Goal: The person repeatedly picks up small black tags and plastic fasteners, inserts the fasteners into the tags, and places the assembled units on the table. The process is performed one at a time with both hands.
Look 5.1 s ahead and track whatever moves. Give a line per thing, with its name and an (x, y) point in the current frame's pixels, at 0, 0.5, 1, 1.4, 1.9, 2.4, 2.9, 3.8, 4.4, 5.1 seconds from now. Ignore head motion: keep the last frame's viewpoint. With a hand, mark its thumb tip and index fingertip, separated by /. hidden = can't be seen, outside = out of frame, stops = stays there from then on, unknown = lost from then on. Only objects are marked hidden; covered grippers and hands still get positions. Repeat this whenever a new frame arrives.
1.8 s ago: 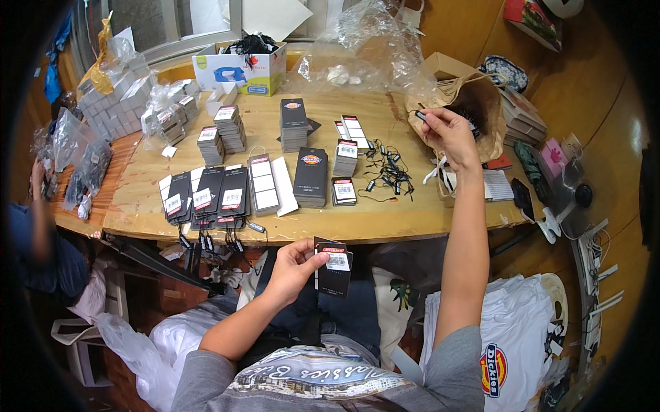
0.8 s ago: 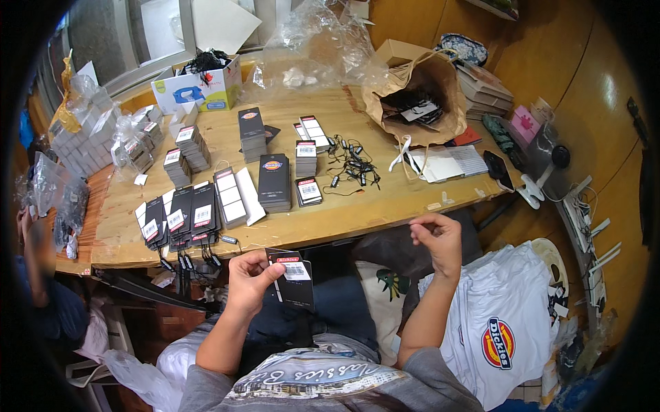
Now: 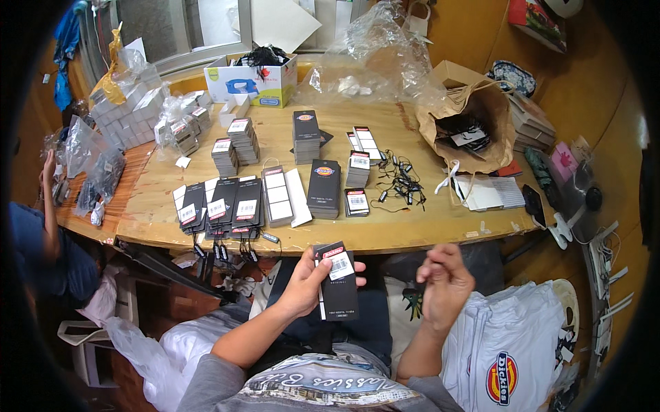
bunch of black and white hang tags: (337, 281) (332, 268) (341, 274) (348, 274) (343, 270) (343, 281) (346, 268) (335, 286) (336, 292) (351, 287)
left hand: (332, 260)/(337, 250) (338, 268)/(324, 252) (341, 282)/(339, 268) (338, 286)/(347, 259) (334, 278)/(339, 260) (338, 287)/(352, 272) (324, 270)/(334, 258) (331, 285)/(338, 275) (333, 281)/(329, 280) (309, 265)/(304, 264)
right hand: (434, 263)/(433, 255) (358, 271)/(360, 271) (359, 274)/(359, 274) (361, 266)/(363, 267) (358, 277)/(364, 271) (363, 279)/(369, 275) (357, 276)/(363, 274) (347, 283)/(354, 280) (342, 284)/(350, 281) (382, 281)/(383, 275)

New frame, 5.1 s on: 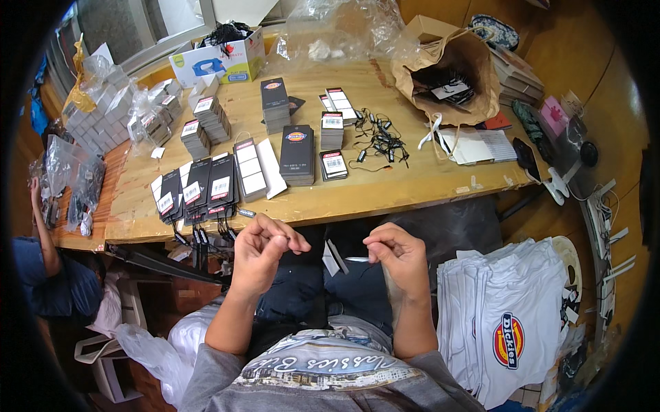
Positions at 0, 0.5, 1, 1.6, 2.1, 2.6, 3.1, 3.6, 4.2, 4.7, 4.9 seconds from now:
bunch of black and white hang tags: (333, 257) (335, 272) (337, 286) (336, 288) (343, 263) (316, 286) (314, 286) (325, 281) (274, 281) (166, 191) (173, 191)
black string fastener: (357, 259) hidden hidden hidden (331, 262) (347, 254) (341, 261) (337, 269) (332, 292) (185, 235) hidden
left hand: (284, 238)/(280, 237) (299, 247)/(297, 243) (277, 242)/(276, 240) (279, 241)/(280, 234) (320, 252)/(322, 244) (331, 259)/(326, 238) (332, 265)/(328, 239) (337, 273)/(333, 238) (283, 290)/(287, 278) (156, 208)/(156, 202) (176, 201)/(179, 186)
right hand: (368, 248)/(368, 241) (299, 279)/(299, 258) (327, 301)/(322, 274) (348, 287)/(318, 267) (351, 253)/(350, 247) (356, 253)/(354, 243) (350, 259)/(346, 255) (345, 265)/(340, 264) (340, 291)/(334, 287) (232, 280)/(224, 276) (280, 208)/(277, 194)

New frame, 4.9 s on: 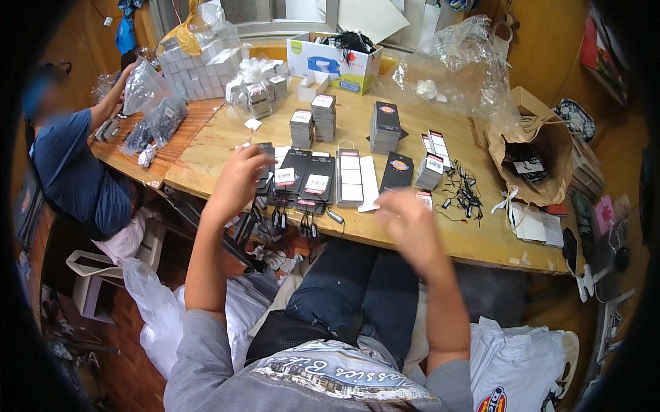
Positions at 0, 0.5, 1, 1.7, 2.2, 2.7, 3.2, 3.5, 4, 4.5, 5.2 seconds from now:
long white label tag: (350, 176) (350, 172) (353, 154) (373, 255) (381, 266) (386, 281) (384, 289) (387, 290) hidden hidden hidden
black Dickies hang tag: (397, 173) (393, 175) (400, 159) (390, 224) (389, 234) (397, 258) (397, 268) (395, 272) (402, 282) (385, 314) (375, 316)
small barcode tag: (423, 200) (423, 200) (423, 200) (420, 201) (432, 202) (398, 244) (399, 255) (399, 259) (406, 273) (392, 305) (387, 313)
black string fastener: hidden hidden hidden hidden hidden (441, 205) (436, 205) (448, 189) (439, 230) (436, 276) (419, 287)
left hand: (265, 175)/(274, 164) (351, 186)/(341, 143) (355, 139)/(349, 124) (387, 211)/(381, 208) (381, 220)/(371, 216) (391, 246)/(382, 239) (393, 253)/(386, 246) (393, 256)/(393, 246) (401, 271)/(401, 261) (392, 300)/(398, 293) (386, 309)/(392, 303)
right hand: (372, 223)/(374, 210) (394, 185)/(402, 155) (403, 145)/(403, 131) (419, 199)/(433, 199) (433, 200)/(437, 202) (455, 222)/(457, 217) (440, 207)/(439, 205) (451, 182)/(453, 177) (447, 226)/(447, 219) (459, 278)/(461, 274) (488, 270)/(488, 268)

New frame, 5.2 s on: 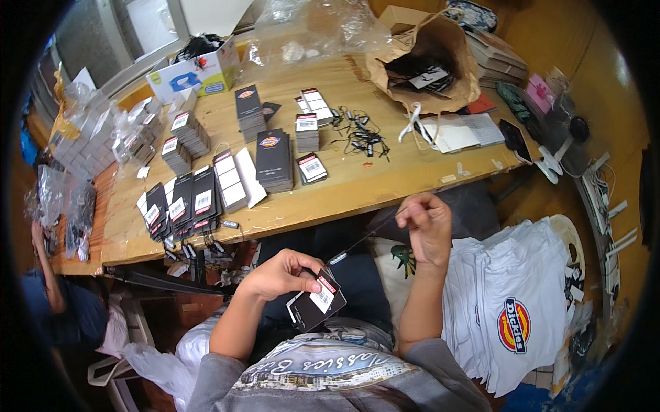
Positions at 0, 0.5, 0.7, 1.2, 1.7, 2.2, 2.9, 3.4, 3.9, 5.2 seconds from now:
black Dickies hang tag: (315, 302) (294, 291) (292, 286) (300, 257) (294, 243) (307, 246) (316, 244) (314, 245) (329, 248) (303, 268)
small barcode tag: (324, 295) (298, 281) (296, 277) (298, 239) (309, 240) hidden hidden hidden hidden hidden
black string fastener: (338, 257) (374, 225) (383, 221) hidden hidden hidden hidden hidden hidden hidden
left hand: (319, 291)/(325, 283) (294, 281)/(298, 269) (291, 275)/(295, 266) (290, 233)/(296, 225) (305, 242)/(292, 230) (310, 253)/(298, 241) (313, 257)/(310, 233) (304, 258)/(304, 235) (304, 262)/(318, 242) (301, 266)/(303, 257)
right hand: (409, 207)/(409, 204) (463, 191)/(456, 194) (477, 187)/(469, 192) (418, 219)/(416, 217) (320, 245)/(324, 241) (321, 248)/(328, 247) (328, 236)/(334, 233) (326, 249)/(333, 245) (330, 248)/(338, 246) (314, 263)/(322, 258)

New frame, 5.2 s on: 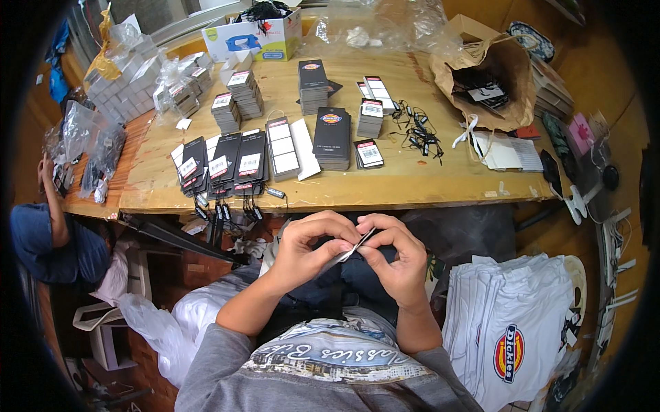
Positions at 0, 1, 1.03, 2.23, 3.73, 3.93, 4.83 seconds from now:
black Dickies hang tag: (351, 250) (324, 240) (325, 241) (354, 248) (339, 270) (340, 271) (270, 274)
black string fastener: hidden hidden hidden (378, 235) (365, 253) (363, 252) (334, 283)
left hand: (349, 248)/(354, 240) (315, 232)/(311, 232) (316, 233)/(311, 232) (336, 228)/(352, 220) (357, 256)/(358, 226) (358, 252)/(360, 232) (334, 313)/(347, 306)
right hand: (362, 248)/(372, 244) (375, 246)/(374, 240) (375, 245)/(374, 240) (376, 237)/(375, 225) (370, 249)/(370, 244) (370, 248)/(371, 245) (342, 280)/(339, 274)

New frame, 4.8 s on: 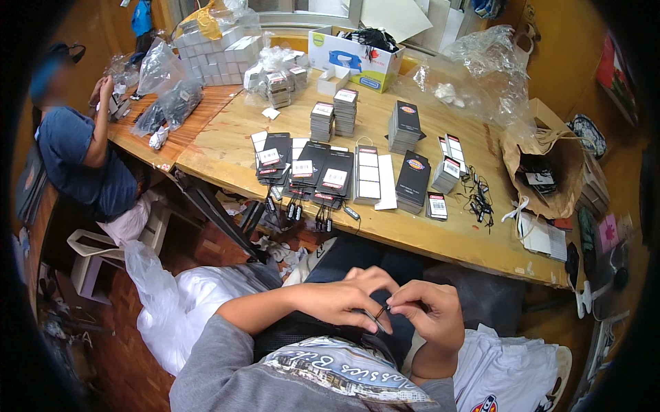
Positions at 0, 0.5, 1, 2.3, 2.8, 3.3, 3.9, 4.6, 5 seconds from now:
long white label tag: hidden hidden (236, 116) (251, 147) stops
black Dickies hang tag: (332, 283) (296, 271) (260, 133) (274, 155) stops
small barcode tag: hidden hidden (253, 141) (271, 162) stops
black string fastener: (384, 308) (332, 302) (261, 183) hidden hidden hidden hidden hidden hidden
long white label tag: (367, 173) (367, 173) (367, 173) (366, 169) (386, 177) (380, 257) (384, 265) (389, 283) (386, 281)
black Dickies hang tag: (414, 176) (414, 176) (414, 176) (410, 173) (412, 175) (408, 230) (403, 234) (412, 260) (409, 259)
small barcode tag: (437, 205) (437, 205) (437, 205) (437, 205) (437, 205) (432, 204) (436, 213) (408, 252) (407, 251)
left hand: (371, 334)/(383, 331) (305, 273)/(307, 262) (248, 160)/(256, 145) (366, 185)/(358, 139) (393, 155)/(389, 142) (404, 216)/(393, 209) (393, 220)/(386, 215) (406, 249)/(408, 239) (405, 248)/(409, 238)
right hand: (395, 307)/(396, 301) (350, 325)/(343, 317) (320, 284)/(313, 277) (409, 186)/(419, 146) (416, 160)/(418, 139) (432, 207)/(442, 197) (448, 204)/(452, 203) (489, 189)/(493, 189) (504, 164)/(504, 168)

